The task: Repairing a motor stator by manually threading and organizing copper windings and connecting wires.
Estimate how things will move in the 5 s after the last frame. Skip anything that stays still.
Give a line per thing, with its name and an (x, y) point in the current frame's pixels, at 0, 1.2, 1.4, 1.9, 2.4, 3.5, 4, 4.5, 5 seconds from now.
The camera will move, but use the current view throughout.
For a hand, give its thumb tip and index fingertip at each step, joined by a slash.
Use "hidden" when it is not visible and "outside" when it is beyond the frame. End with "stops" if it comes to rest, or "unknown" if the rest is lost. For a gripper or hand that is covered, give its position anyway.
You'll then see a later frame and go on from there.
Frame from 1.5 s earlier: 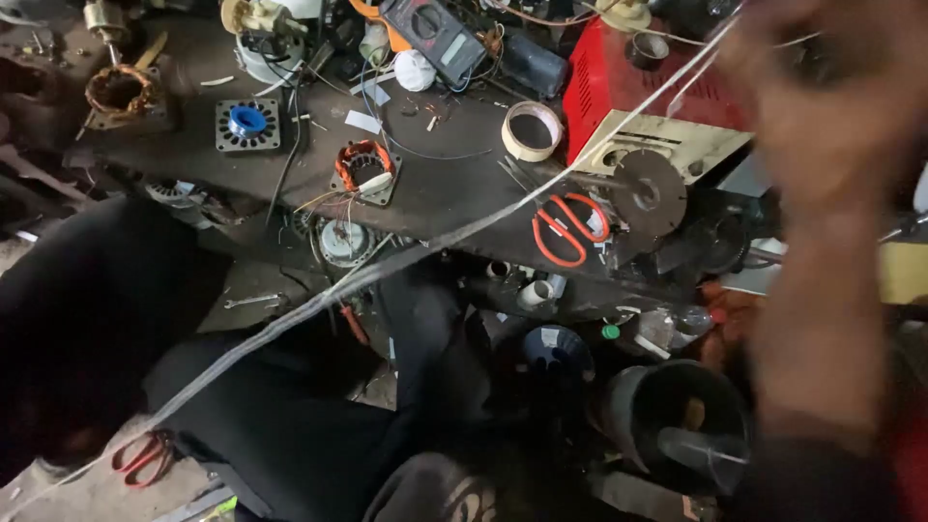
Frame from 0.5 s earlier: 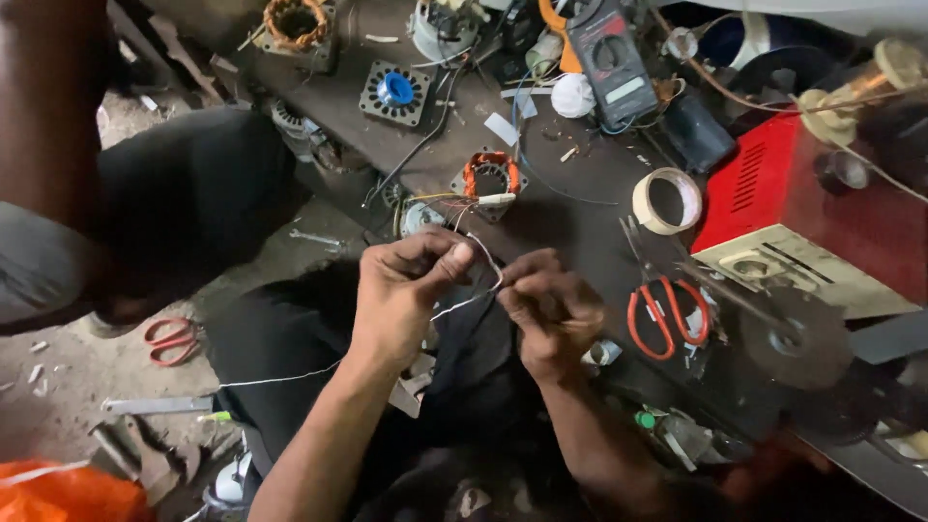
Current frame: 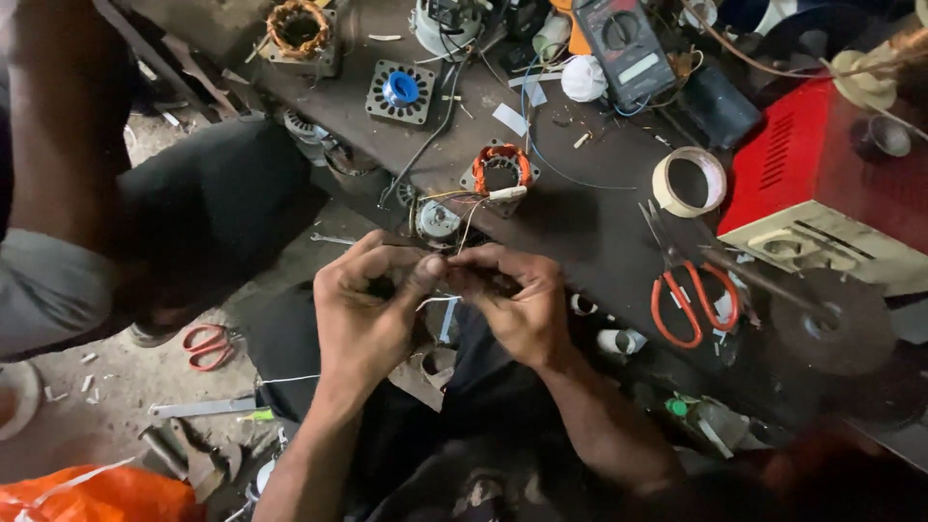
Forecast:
white lacing string: (432, 300) (454, 310) (453, 311) (453, 315) (454, 308) (500, 245) (505, 252) (509, 251) (521, 260)
left hand: (443, 258)/(434, 272) (410, 202)/(414, 208) (425, 215)/(426, 210) (487, 194)/(497, 179) (490, 177)/(489, 182) (492, 245)/(499, 230) (510, 272)/(514, 271) (531, 337)/(537, 326) (541, 354)/(548, 335)
right hand: (442, 283)/(450, 262) (526, 264)/(523, 263) (530, 253)/(529, 253) (534, 240)/(534, 243) (505, 248)/(521, 257) (546, 349)/(543, 355) (583, 323)/(581, 319) (523, 290)/(521, 304) (551, 275)/(551, 272)

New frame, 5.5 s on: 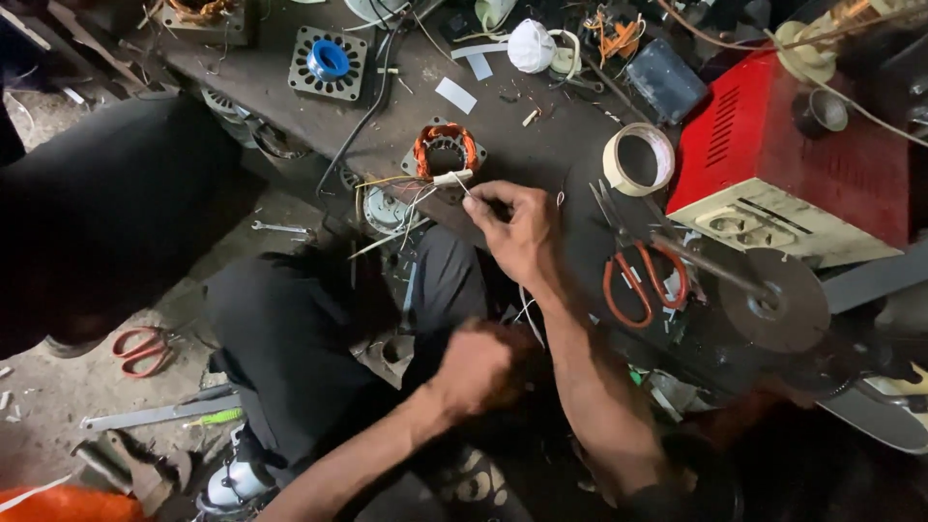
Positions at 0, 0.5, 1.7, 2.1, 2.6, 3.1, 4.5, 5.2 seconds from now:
white lacing string: (470, 196) (496, 293) (508, 294) (500, 284) (513, 290) (515, 315) (521, 301) (509, 285)
copper-wound stator with white sleeve and leads: (445, 155) (445, 155) (480, 149) (476, 148) (478, 152) (486, 155) (495, 148) (495, 150)
left hand: (523, 361)/(514, 356) (432, 211)/(419, 203) (478, 163)/(475, 149) (474, 189)/(478, 181) (451, 152)/(452, 153) (466, 166)/(474, 164) (476, 174)/(484, 175) (491, 196)/(496, 186)
right hand: (471, 199)/(472, 198) (472, 202)/(469, 202) (489, 189)/(483, 171) (492, 174)/(488, 183) (496, 194)/(496, 187) (496, 222)/(490, 218) (513, 204)/(509, 193) (512, 194)/(505, 202)

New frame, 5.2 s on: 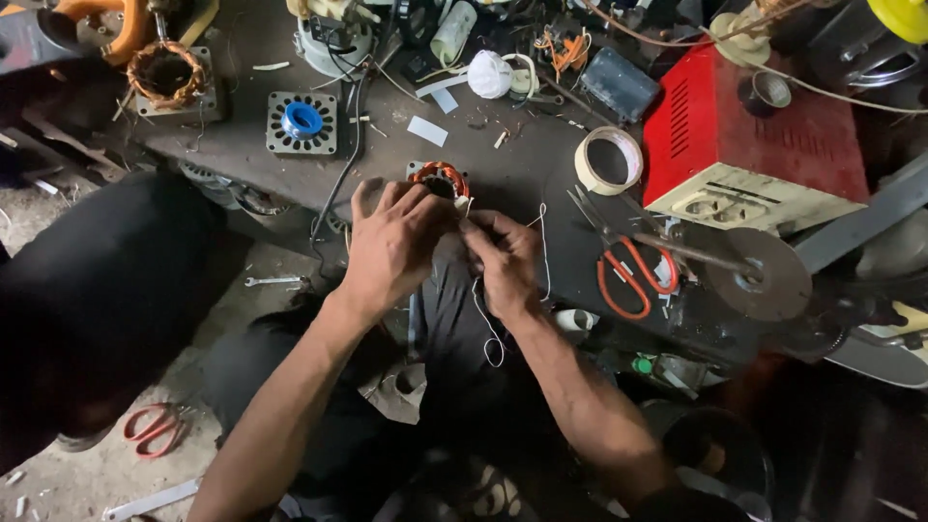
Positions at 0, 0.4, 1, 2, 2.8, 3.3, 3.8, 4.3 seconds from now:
white lacing string: (481, 310) (486, 319) (485, 321) (513, 316) (496, 323) (494, 324) stops
copper-wound stator with white sleeve and leads: (439, 186) (437, 191) (444, 198) (442, 213) (434, 211) (436, 206) stops
left hand: (444, 230)/(446, 220) (445, 219)/(445, 217) (446, 222)/(454, 224) (437, 231)/(431, 209) (436, 240)/(434, 205) (431, 217)/(424, 212) (437, 214)/(431, 214) (441, 213)/(431, 210)
right hand: (465, 224)/(460, 232) (454, 233)/(453, 229) (462, 231)/(457, 230) (535, 244)/(541, 234) (494, 268)/(494, 262) (483, 266)/(484, 260) (482, 274)/(481, 280) (477, 275)/(474, 277)

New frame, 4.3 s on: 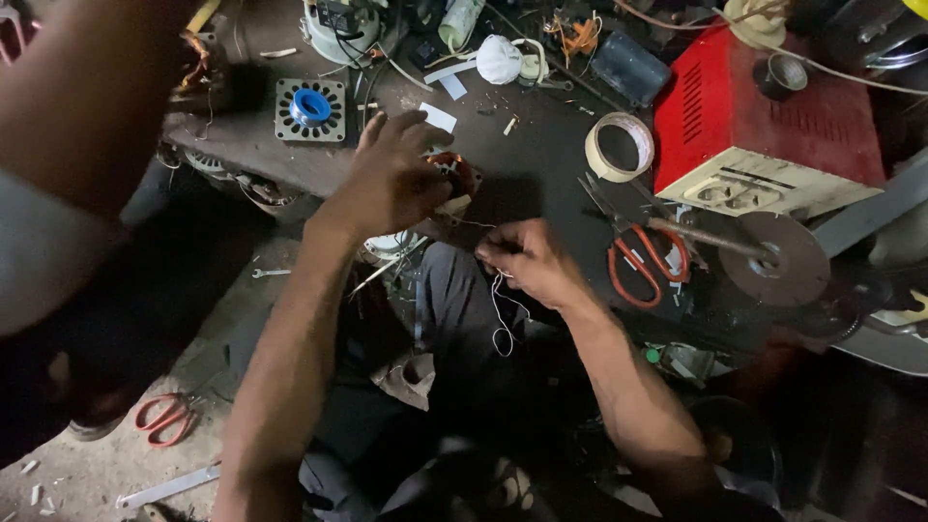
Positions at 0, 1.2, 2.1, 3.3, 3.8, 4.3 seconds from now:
white lacing string: (494, 302) (494, 292) (475, 314) (455, 297) (443, 292) (430, 310)
copper-wound stator with white sleeve and leads: (450, 180) (432, 187) (432, 187) (437, 195) (423, 187) (403, 187)
left hand: (449, 190)/(439, 187) (456, 241)/(455, 233) (485, 443)/(519, 424) (423, 224)/(432, 206) (414, 214)/(421, 217) (422, 230)/(419, 215)
right hand: (484, 255)/(482, 257) (496, 166)/(490, 160) (477, 286)/(457, 297) (454, 278)/(444, 274) (493, 264)/(495, 242) (427, 241)/(425, 228)

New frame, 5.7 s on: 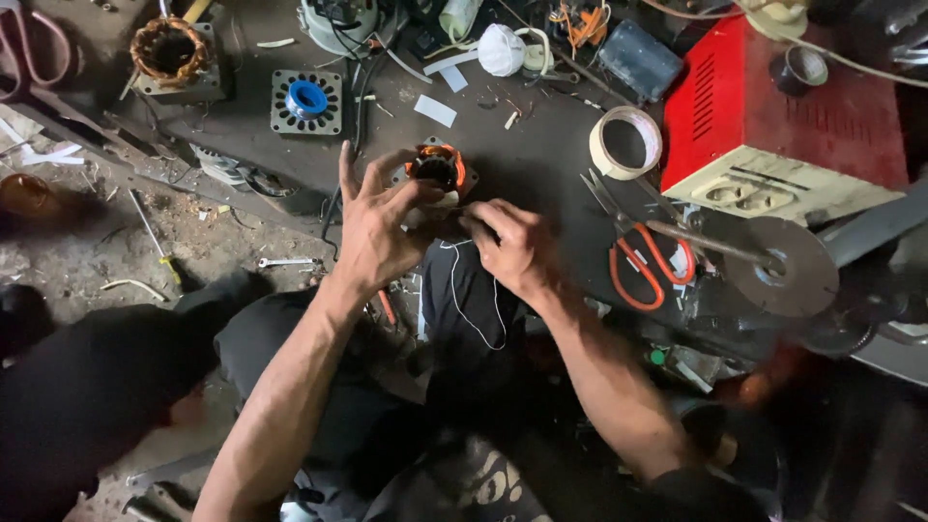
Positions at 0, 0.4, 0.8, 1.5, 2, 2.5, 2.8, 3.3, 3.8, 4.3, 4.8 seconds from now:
white lacing string: (458, 304) (451, 303) (439, 301) (532, 298) (499, 315) (468, 202) (462, 199) (448, 257) (445, 239) (470, 275) (469, 273)
left hand: (440, 213)/(438, 199) (435, 209)/(437, 197) (438, 206)/(430, 196) (424, 207)/(421, 189) (428, 244)/(420, 197) (415, 231)/(417, 182) (410, 218)/(416, 167) (423, 216)/(422, 195) (429, 216)/(440, 205) (449, 218)/(452, 206) (428, 218)/(431, 201)
right hand: (469, 217)/(464, 220) (448, 179)/(447, 181) (431, 134)/(428, 127) (612, 421)/(621, 423) (461, 234)/(469, 224) (443, 52)/(435, 68) (439, 36)/(434, 54) (436, 184)/(420, 194) (446, 284)/(433, 280) (472, 221)/(469, 211) (488, 229)/(487, 235)

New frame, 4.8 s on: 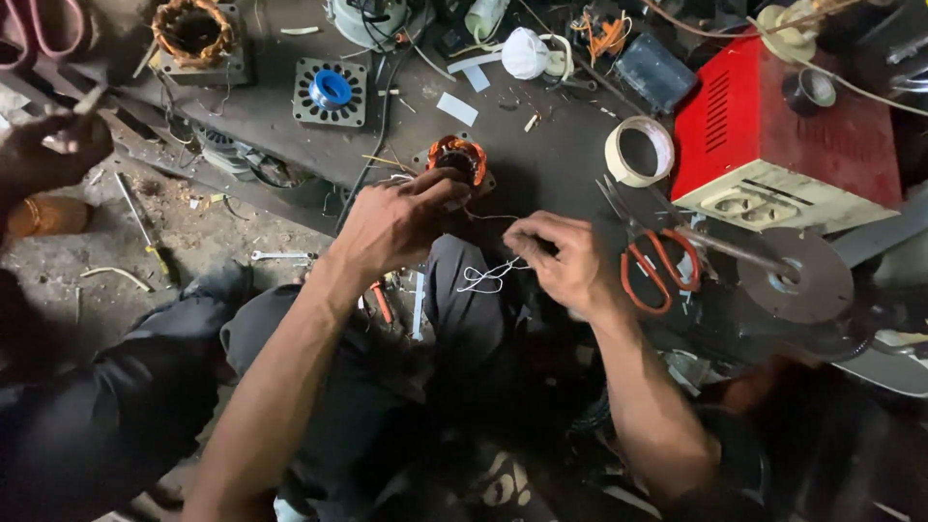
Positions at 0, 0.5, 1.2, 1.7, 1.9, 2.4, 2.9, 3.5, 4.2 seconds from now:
white lacing string: (486, 276) (485, 276) (476, 275) (471, 254) (468, 243) (506, 302) (518, 257) (498, 164) (507, 229)
right hand: (508, 232)/(506, 239) (500, 233)/(500, 234) (474, 205)/(479, 200) (499, 91)/(493, 76) (515, 203)/(533, 217) (584, 420)/(593, 409) (508, 189)/(505, 203) outside (513, 119)/(503, 156)

